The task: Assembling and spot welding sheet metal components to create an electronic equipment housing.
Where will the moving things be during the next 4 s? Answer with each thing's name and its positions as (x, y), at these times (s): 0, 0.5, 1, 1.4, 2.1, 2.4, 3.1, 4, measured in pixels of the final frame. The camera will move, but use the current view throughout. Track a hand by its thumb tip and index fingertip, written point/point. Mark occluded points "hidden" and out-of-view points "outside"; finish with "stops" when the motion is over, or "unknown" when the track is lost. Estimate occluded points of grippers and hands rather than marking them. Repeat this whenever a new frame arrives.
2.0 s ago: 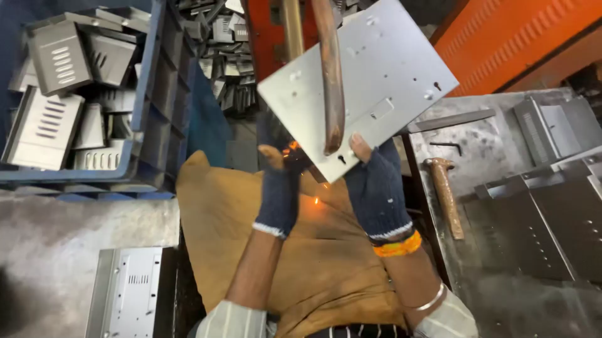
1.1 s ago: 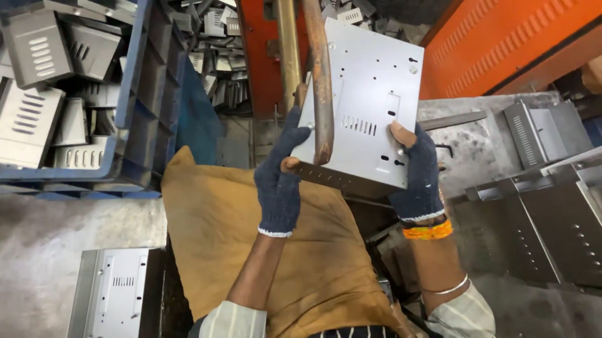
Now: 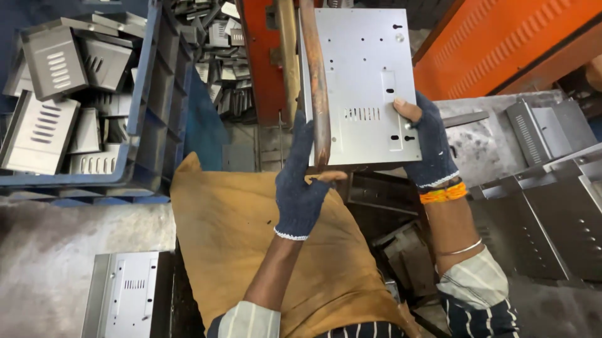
sheet metal housing: (359, 91) (354, 96) (350, 91) (337, 89) (336, 101) (322, 102) (346, 103) (382, 127)
left hand: (340, 177)/(307, 125) (292, 159)/(300, 129) (292, 173)/(305, 141) (354, 177)/(308, 135) (295, 178)/(291, 163) (265, 174)/(280, 174) (295, 177)/(265, 162) (324, 177)/(287, 112)
right hand: (400, 103)/(381, 89) (394, 117)/(381, 98) (389, 111)/(372, 95) (381, 94)/(367, 83) (375, 117)/(364, 98) (362, 120)/(350, 100) (376, 125)/(376, 108) (340, 134)/(361, 147)

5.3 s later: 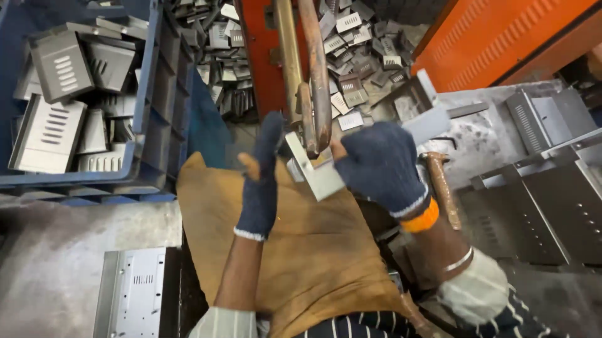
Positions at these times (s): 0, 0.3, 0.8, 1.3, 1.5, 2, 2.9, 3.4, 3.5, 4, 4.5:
sheet metal housing: (372, 141) (309, 213) (249, 131) (261, 120) (257, 117) (263, 116) (284, 163) outside outside outside outside
stack of sheet metal housings: (538, 207) (538, 207) (538, 207) (538, 207) (538, 207) (538, 207) (538, 207) (538, 207) (538, 207) (538, 207) (555, 209)
left hand: (247, 156)/(276, 121) (245, 203)/(263, 207) (306, 133)/(289, 134) (302, 103)/(276, 120) (301, 107)/(275, 118) (306, 115)/(287, 118) (328, 149)/(308, 164) outside outside outside (517, 212)/(493, 174)
right hand: (334, 152)/(354, 160) (373, 188)/(356, 192) (321, 160)/(329, 108) (319, 156)/(331, 109) (317, 153)/(333, 108) (325, 156)/(337, 108) (362, 187)/(371, 117) outside outside outside (479, 243)/(542, 257)

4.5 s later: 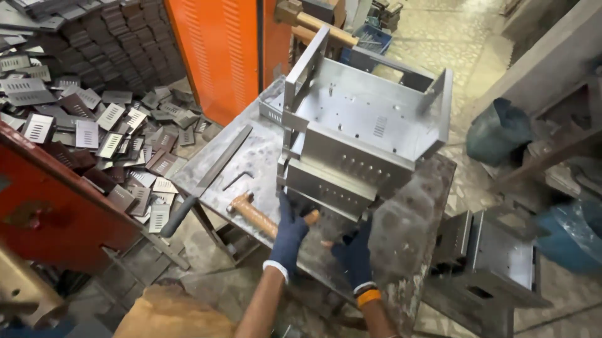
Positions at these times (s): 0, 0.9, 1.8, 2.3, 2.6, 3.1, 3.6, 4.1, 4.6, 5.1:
sheet metal housing: (362, 117) (438, 93) hidden hidden hidden hidden hidden hidden hidden hidden
stack of sheet metal housings: (334, 188) (372, 149) (200, 323) stops
sheet metal housing: outside outside outside outside outside hidden outside outside (54, 283) outside
left hand: (314, 213)/(283, 190) (346, 184)/(322, 152) (142, 329)/(151, 321) outside outside unknown
right hand: (324, 244)/(366, 214) (352, 192)/(387, 186) (221, 268)/(223, 259) outside outside outside outside outside outside/(151, 313) outside

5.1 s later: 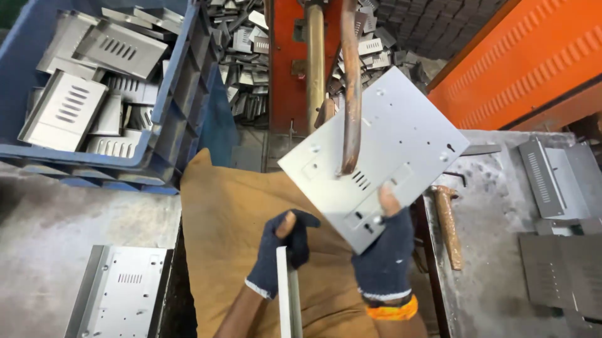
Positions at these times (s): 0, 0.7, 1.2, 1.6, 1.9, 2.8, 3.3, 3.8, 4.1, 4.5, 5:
sheet metal housing: (374, 158) (371, 168) (364, 171) (369, 165) (373, 141) (384, 97) (382, 95) (381, 95) (381, 96) (388, 90) (389, 99)
small louvered metal panel: (289, 293) (264, 225) (298, 205) (301, 203) (306, 172) (316, 119) (315, 115) (313, 113) (312, 114) (313, 114) (331, 163)
left hand: (289, 211)/(313, 226) (255, 193)/(290, 199) (264, 158)/(303, 161) (298, 189)/(280, 160) (335, 227)/(286, 139) (341, 180)/(297, 92) (338, 166)/(296, 94) (336, 166)/(296, 98) (338, 164)/(296, 100) (340, 167)/(295, 104) (284, 138)/(274, 120)
right hand: (389, 192)/(379, 170) (361, 210)/(371, 187) (357, 216)/(362, 192) (362, 211)/(369, 187) (374, 183)/(372, 159) (375, 138)/(370, 126) (379, 140)/(367, 128) (377, 140)/(370, 126) (371, 142)/(366, 129) (377, 142)/(366, 135) (396, 149)/(395, 121)

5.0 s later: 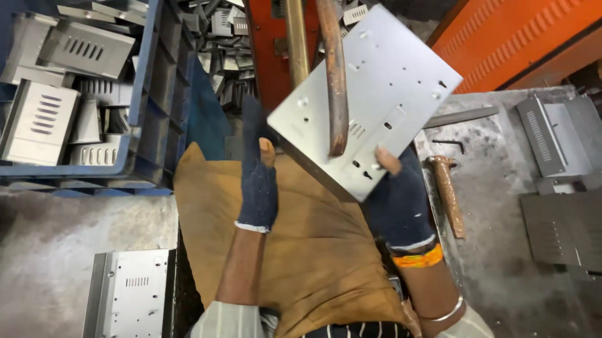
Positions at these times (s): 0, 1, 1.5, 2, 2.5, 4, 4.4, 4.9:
sheet metal housing: (365, 103) (364, 99) (366, 100) (357, 90) (354, 99) (355, 103) (334, 176) (375, 137)
small louvered metal panel: (315, 171) (344, 185) (351, 183) hidden hidden (344, 180) (302, 158) (305, 161)
left hand: (268, 143)/(257, 124) (294, 163)/(305, 139) (296, 159)/(309, 138) (350, 195)/(310, 131) (320, 180)/(292, 133) (307, 163)/(276, 136) (313, 159)/(294, 132) (322, 180)/(293, 110)
right hand: (382, 151)/(379, 119) (403, 131)/(391, 105) (403, 128)/(391, 100) (403, 106)/(385, 85) (396, 114)/(386, 84) (397, 131)/(382, 120) (366, 146)/(368, 134) (347, 131)/(369, 152)

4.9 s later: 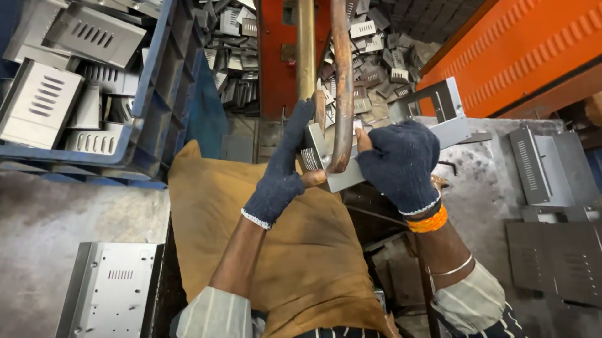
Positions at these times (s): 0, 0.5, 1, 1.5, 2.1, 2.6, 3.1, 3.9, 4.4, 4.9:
sheet metal housing: (386, 141) (388, 134) (400, 134) (348, 212) (308, 145) (290, 121) (308, 127) (564, 262) (565, 305) (565, 286)
small louvered metal panel: (312, 158) (314, 156) (320, 143) (310, 220) (384, 160) (368, 148) (375, 155) (587, 311) (505, 304) (492, 274)
left hand: (328, 179)/(304, 106) (327, 176)/(307, 109) (328, 165)/(315, 113) (225, 189)/(256, 169) (322, 127)/(296, 135) (324, 125)/(292, 135) (330, 129)/(309, 123) (548, 304)/(562, 281) (495, 262)/(497, 256) (453, 246)/(453, 238)
right hand: (358, 132)/(378, 155) (355, 132)/(375, 154) (356, 130)/(372, 145) (372, 185)/(375, 199) (359, 181)/(373, 119) (349, 178)/(360, 129) (368, 151)/(371, 116) outside/(597, 299) (503, 284)/(521, 292) (490, 252)/(507, 251)

